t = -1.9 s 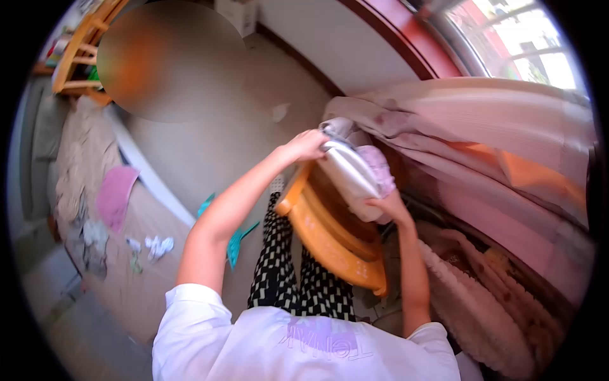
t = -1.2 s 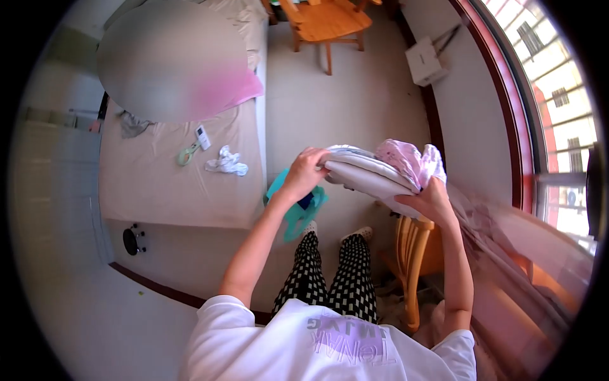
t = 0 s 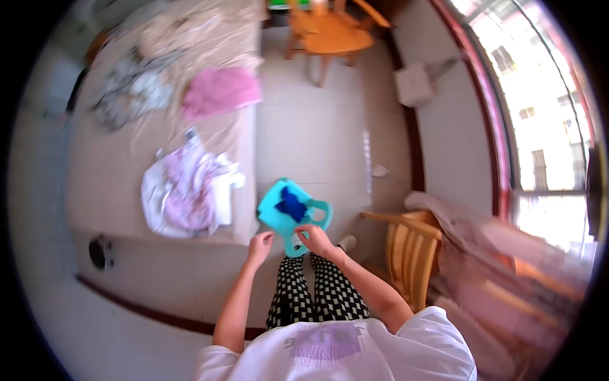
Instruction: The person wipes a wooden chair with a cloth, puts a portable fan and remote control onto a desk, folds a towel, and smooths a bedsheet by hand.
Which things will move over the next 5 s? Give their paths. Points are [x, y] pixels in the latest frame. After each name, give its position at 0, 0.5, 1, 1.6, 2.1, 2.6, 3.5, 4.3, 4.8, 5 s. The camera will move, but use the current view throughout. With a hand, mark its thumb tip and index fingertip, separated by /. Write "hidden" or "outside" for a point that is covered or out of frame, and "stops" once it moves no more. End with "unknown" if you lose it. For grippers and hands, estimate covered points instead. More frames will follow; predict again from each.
light wooden slat-back chair: [417, 255] [417, 255] [434, 255] [421, 225] [389, 173] [362, 137] [339, 142] stops
blue cloth: [291, 204] [291, 204] [291, 204] [291, 204] [291, 204] [291, 204] [291, 204] [291, 204] [355, 215] [365, 208]
left hand: [274, 237]/[273, 234] [423, 241]/[418, 241] [425, 247]/[428, 257] [421, 193]/[422, 205] [374, 135]/[377, 145] [342, 90]/[349, 96] [302, 199]/[299, 200] [338, 199]/[336, 196] [397, 182]/[397, 181] [393, 167]/[390, 166]
right hand: [299, 234]/[296, 230] [449, 279]/[461, 273] [430, 306]/[438, 299] [410, 263]/[422, 250] [382, 206]/[390, 196] [356, 153]/[361, 147] [366, 206]/[361, 207] [387, 207]/[382, 204] [409, 190]/[397, 197] [413, 176]/[408, 178]

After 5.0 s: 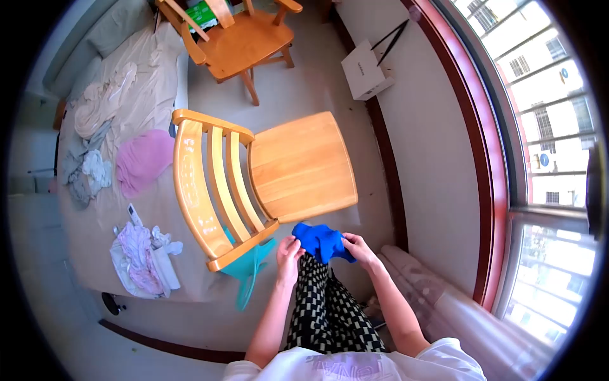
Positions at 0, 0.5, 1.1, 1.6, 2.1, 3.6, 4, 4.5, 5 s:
blue cloth: [322, 242] [310, 179] [295, 166] [284, 142] [281, 139] [296, 158] [301, 156] [309, 149] [313, 146]
left hand: [297, 241]/[295, 237] [293, 183]/[293, 179] [291, 158]/[282, 150] [284, 138]/[276, 129] [282, 139]/[275, 129] [281, 174]/[271, 168] [287, 172]/[283, 169] [312, 175]/[306, 168] [294, 176]/[291, 171]
right hand: [339, 238]/[334, 238] [322, 194]/[321, 178] [302, 166]/[291, 154] [292, 145]/[284, 133] [288, 145]/[283, 135] [311, 169]/[301, 163] [289, 163]/[289, 155] [313, 161]/[312, 158] [352, 134]/[350, 131]

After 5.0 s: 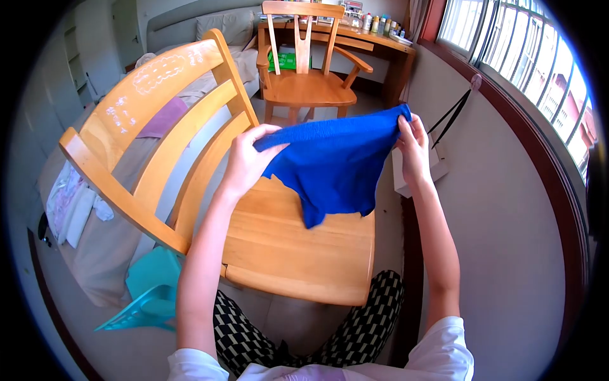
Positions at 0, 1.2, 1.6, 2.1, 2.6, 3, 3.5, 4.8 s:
blue cloth: [333, 162] [325, 228] [332, 198] [338, 183] [342, 200] [339, 222] [318, 204] [287, 182]
left hand: [287, 144]/[285, 135] [321, 236]/[321, 212] [332, 199]/[330, 182] unknown
right hand: [401, 118]/[398, 118] [331, 237]/[335, 214] [339, 200]/[342, 183] [344, 181]/[348, 167] [354, 205]/[359, 189] [346, 230]/[354, 210] [324, 210]/[327, 191] [291, 183]/[294, 168]

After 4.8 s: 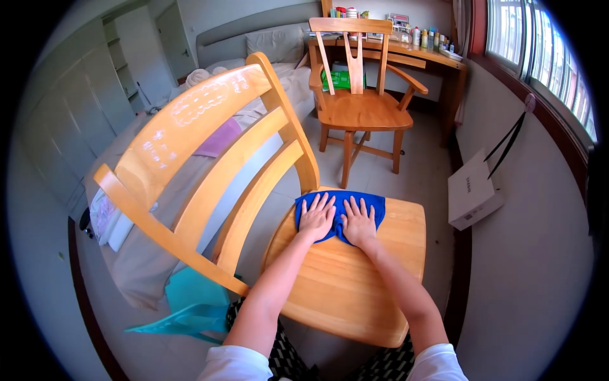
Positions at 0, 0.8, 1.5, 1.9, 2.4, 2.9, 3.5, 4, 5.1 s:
blue cloth: [339, 215] [310, 243] [320, 271] [348, 290] [379, 273] [397, 243] [405, 238] [402, 266] [350, 307]
left hand: [333, 209]/[332, 197] [303, 244]/[292, 230] [320, 277]/[309, 258] [351, 293]/[344, 269] [383, 274]/[379, 250] [399, 241]/[396, 221] unknown
right hand: [343, 217]/[347, 200] [311, 246]/[308, 229] [326, 285]/[324, 263] [354, 303]/[357, 280] [386, 284]/[389, 262] [403, 251]/[407, 232] [411, 242]/[425, 227] [414, 272]/[427, 256] [360, 323]/[358, 309]

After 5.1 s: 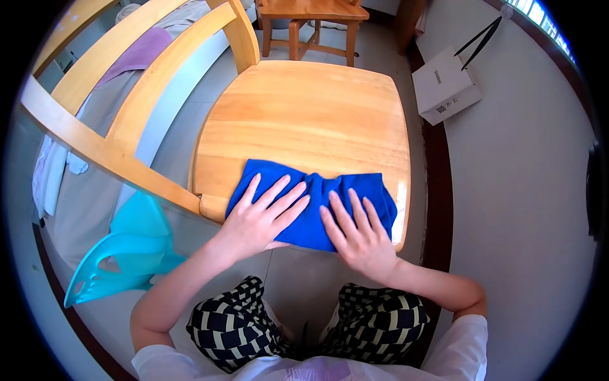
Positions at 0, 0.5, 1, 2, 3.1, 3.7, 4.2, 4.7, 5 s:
light wooden slat-back chair: [252, 138] [267, 115] [286, 86] [303, 92] stops
blue cloth: [314, 208] [313, 161] [330, 102] [299, 110] [230, 82] [253, 107] [270, 126] [283, 131] [318, 130]
left hand: [290, 244]/[304, 200] [290, 172]/[300, 155] [315, 109]/[324, 94] [279, 128]/[290, 110] [253, 101]/[223, 78] [259, 127]/[237, 107] [264, 149]/[245, 132] [273, 146]/[273, 132] [300, 143]/[308, 129]
right hand: [336, 236]/[328, 209] [339, 180]/[327, 159] [354, 124]/[342, 96] [310, 135]/[303, 109] [256, 93]/[228, 71] [260, 124]/[239, 104] [272, 139]/[248, 129] [308, 139]/[286, 128] [342, 141]/[324, 127]

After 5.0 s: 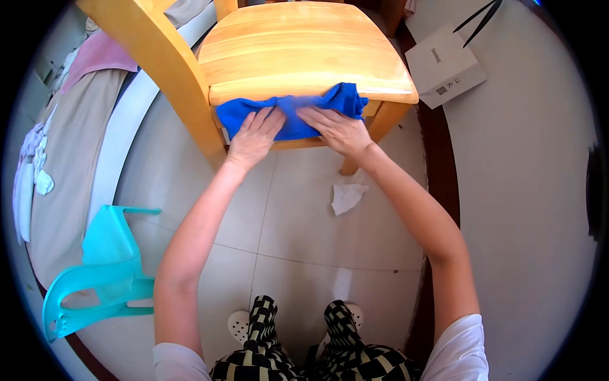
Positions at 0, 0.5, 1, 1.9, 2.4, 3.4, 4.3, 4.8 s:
blue cloth: [291, 114] [352, 115] [348, 134] [298, 143] [288, 142] [323, 141] [352, 145] [356, 143]
left hand: [270, 132]/[279, 114] [325, 134]/[344, 111] [327, 142]/[341, 125] [271, 153]/[284, 133] [259, 154]/[269, 133] [310, 149]/[316, 132] [335, 155]/[349, 144] [336, 156]/[351, 148]
right hand: [323, 127]/[298, 110] [368, 134]/[360, 109] [365, 152]/[356, 132] [312, 161]/[301, 134] [295, 158]/[282, 136] [338, 151]/[335, 130] [369, 164]/[359, 150] [378, 159]/[365, 150]

